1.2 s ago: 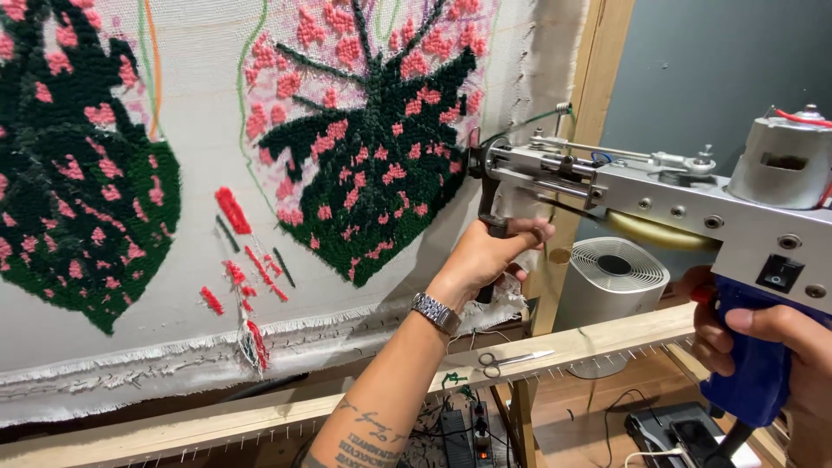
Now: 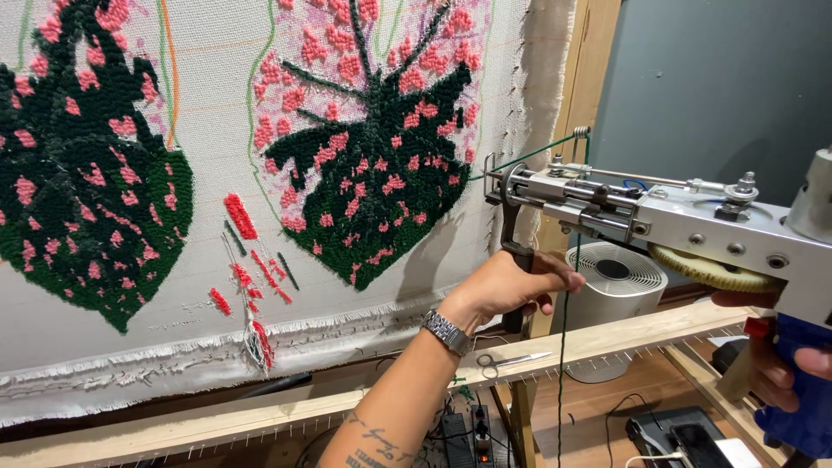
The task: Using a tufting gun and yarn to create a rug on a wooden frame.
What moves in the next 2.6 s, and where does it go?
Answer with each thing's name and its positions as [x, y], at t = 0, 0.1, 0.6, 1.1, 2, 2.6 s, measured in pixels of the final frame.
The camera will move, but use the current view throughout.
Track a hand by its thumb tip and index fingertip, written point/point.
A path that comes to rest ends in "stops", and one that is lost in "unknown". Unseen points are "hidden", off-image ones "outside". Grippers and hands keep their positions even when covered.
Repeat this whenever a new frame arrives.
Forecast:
silver tufting gun with blue handle: [712, 234] [708, 237] [687, 229] [671, 214] [666, 202] [717, 224]
dark green yarn strand: [541, 148] [539, 151] [529, 153] [515, 143] [515, 126] [539, 134]
left hand: [569, 282]/[579, 281] [562, 285]/[571, 287] [559, 285]/[555, 290] [548, 259]/[553, 259] [537, 241]/[543, 241] [568, 255]/[582, 228]
right hand: [785, 345]/[713, 299] [782, 348]/[711, 299] [765, 342]/[711, 299] [736, 320]/[692, 278] [727, 309]/[681, 289] [792, 339]/[718, 307]

